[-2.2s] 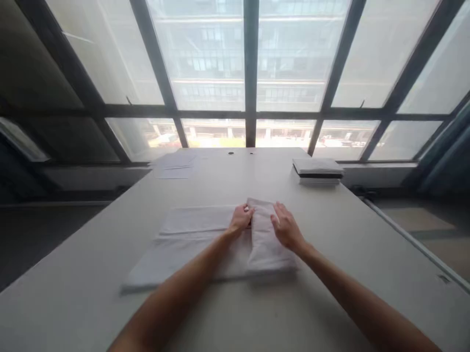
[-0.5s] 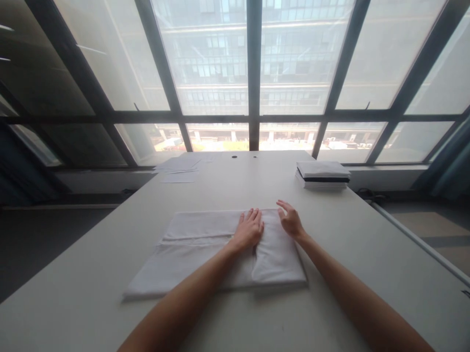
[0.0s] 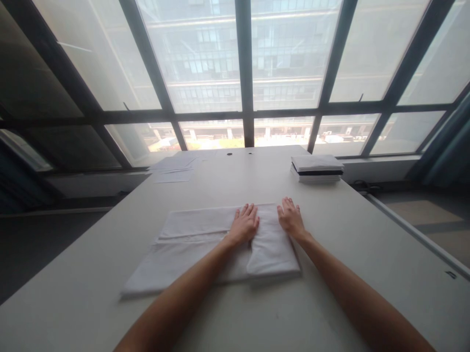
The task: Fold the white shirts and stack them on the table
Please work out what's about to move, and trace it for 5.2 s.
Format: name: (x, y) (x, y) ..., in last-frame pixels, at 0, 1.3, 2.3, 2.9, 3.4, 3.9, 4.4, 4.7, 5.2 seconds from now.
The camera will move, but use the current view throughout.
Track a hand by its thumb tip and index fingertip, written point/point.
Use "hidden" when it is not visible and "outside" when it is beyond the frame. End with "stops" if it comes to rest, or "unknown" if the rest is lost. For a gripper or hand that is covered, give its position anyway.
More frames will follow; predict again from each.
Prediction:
left hand: (258, 218)/(258, 208) (260, 220)/(257, 209) (258, 219)/(257, 209) (259, 220)/(255, 207) (259, 219)/(256, 207) (259, 219)/(256, 208) (257, 218)/(255, 207) (252, 212)/(248, 202) (221, 229)/(224, 217)
right hand: (279, 207)/(282, 199) (270, 216)/(269, 207) (253, 250)/(260, 228) (268, 225)/(269, 213) (262, 216)/(263, 207) (265, 215)/(271, 204) (261, 220)/(263, 210) stops

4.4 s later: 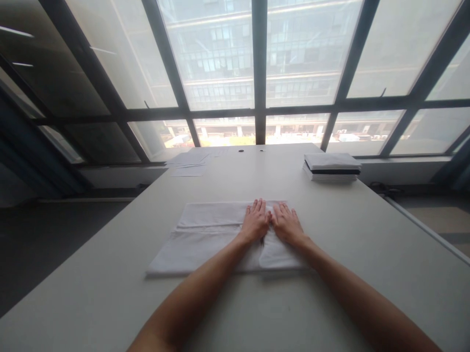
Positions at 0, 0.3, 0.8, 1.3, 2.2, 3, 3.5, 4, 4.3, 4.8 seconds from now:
left hand: (269, 213)/(266, 202) (263, 207)/(260, 197) (234, 221)/(237, 210) (238, 228)/(239, 216) (224, 221)/(222, 211) (241, 215)/(236, 205) (217, 212)/(217, 204) (176, 231)/(168, 229) (182, 232)/(176, 238) (184, 219)/(182, 217)
right hand: (272, 215)/(274, 206) (272, 216)/(273, 207) (272, 216)/(272, 207) (259, 225)/(261, 211) stops

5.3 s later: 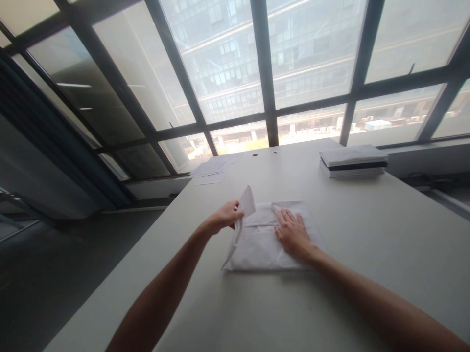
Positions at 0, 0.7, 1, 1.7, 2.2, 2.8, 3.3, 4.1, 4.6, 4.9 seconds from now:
left hand: (249, 215)/(245, 213) (265, 222)/(265, 210) unknown
right hand: (277, 227)/(277, 212) (276, 227)/(276, 212) (276, 226)/(276, 212) (275, 226)/(277, 210) (275, 226)/(277, 211) (276, 225)/(277, 211) (275, 226)/(276, 210) (276, 223)/(277, 212) (305, 214)/(311, 221) (306, 218)/(309, 221)

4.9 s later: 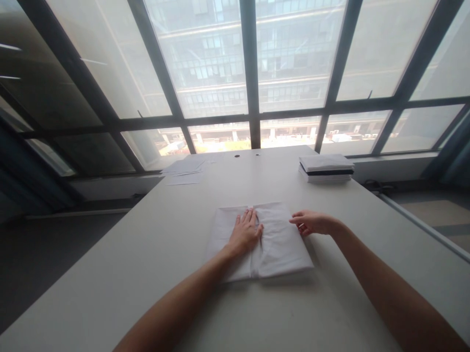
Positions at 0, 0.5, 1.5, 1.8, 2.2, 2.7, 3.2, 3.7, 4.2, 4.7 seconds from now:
white shirt: (258, 241) (255, 238) (246, 240) (248, 240) (244, 241) (229, 243) (229, 243) (229, 244) (233, 245) (232, 248)
left hand: (261, 225)/(256, 212) (261, 224)/(254, 211) (250, 246)/(251, 229) (258, 267)/(257, 236) (241, 235)/(245, 226) (219, 220)/(226, 219) (220, 222)/(230, 223) (220, 222)/(231, 224) (219, 224)/(229, 225) (228, 230)/(229, 217)
right hand: (288, 222)/(291, 224) (278, 220)/(272, 215) (261, 213)/(262, 209) (262, 212)/(263, 208) (246, 211)/(252, 209) (239, 210)/(236, 208) (231, 227)/(236, 214) (232, 235)/(232, 223) (234, 213)/(239, 206) (236, 214)/(239, 205)

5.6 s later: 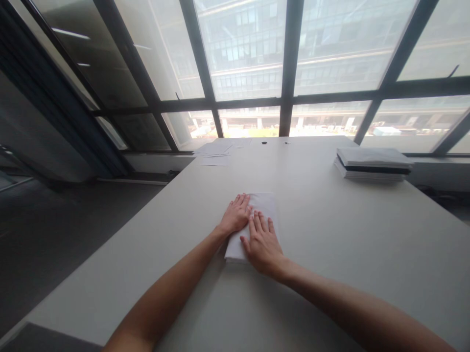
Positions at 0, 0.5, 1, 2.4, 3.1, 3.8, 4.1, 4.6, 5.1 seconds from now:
white shirt: (253, 228) (272, 226) (276, 223) (359, 172) (373, 149) stops
left hand: (252, 209)/(252, 198) (246, 205)/(245, 210) (268, 205)/(270, 197) (330, 173)/(327, 170) (352, 146)/(346, 144) (307, 157)/(303, 153) (279, 199)/(277, 191) (266, 222)/(267, 211) (277, 229)/(279, 214)
right hand: (241, 235)/(249, 214) (286, 237)/(271, 222) (274, 236)/(278, 215) (404, 175)/(399, 174) (398, 147)/(404, 146) (395, 154)/(389, 149) (336, 200)/(331, 193) (322, 227)/(319, 213) (320, 230)/(316, 216)

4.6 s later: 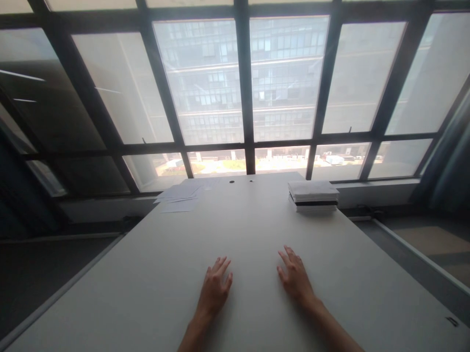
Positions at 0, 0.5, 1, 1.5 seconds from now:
left hand: (228, 272)/(231, 259) (240, 279)/(242, 260) stops

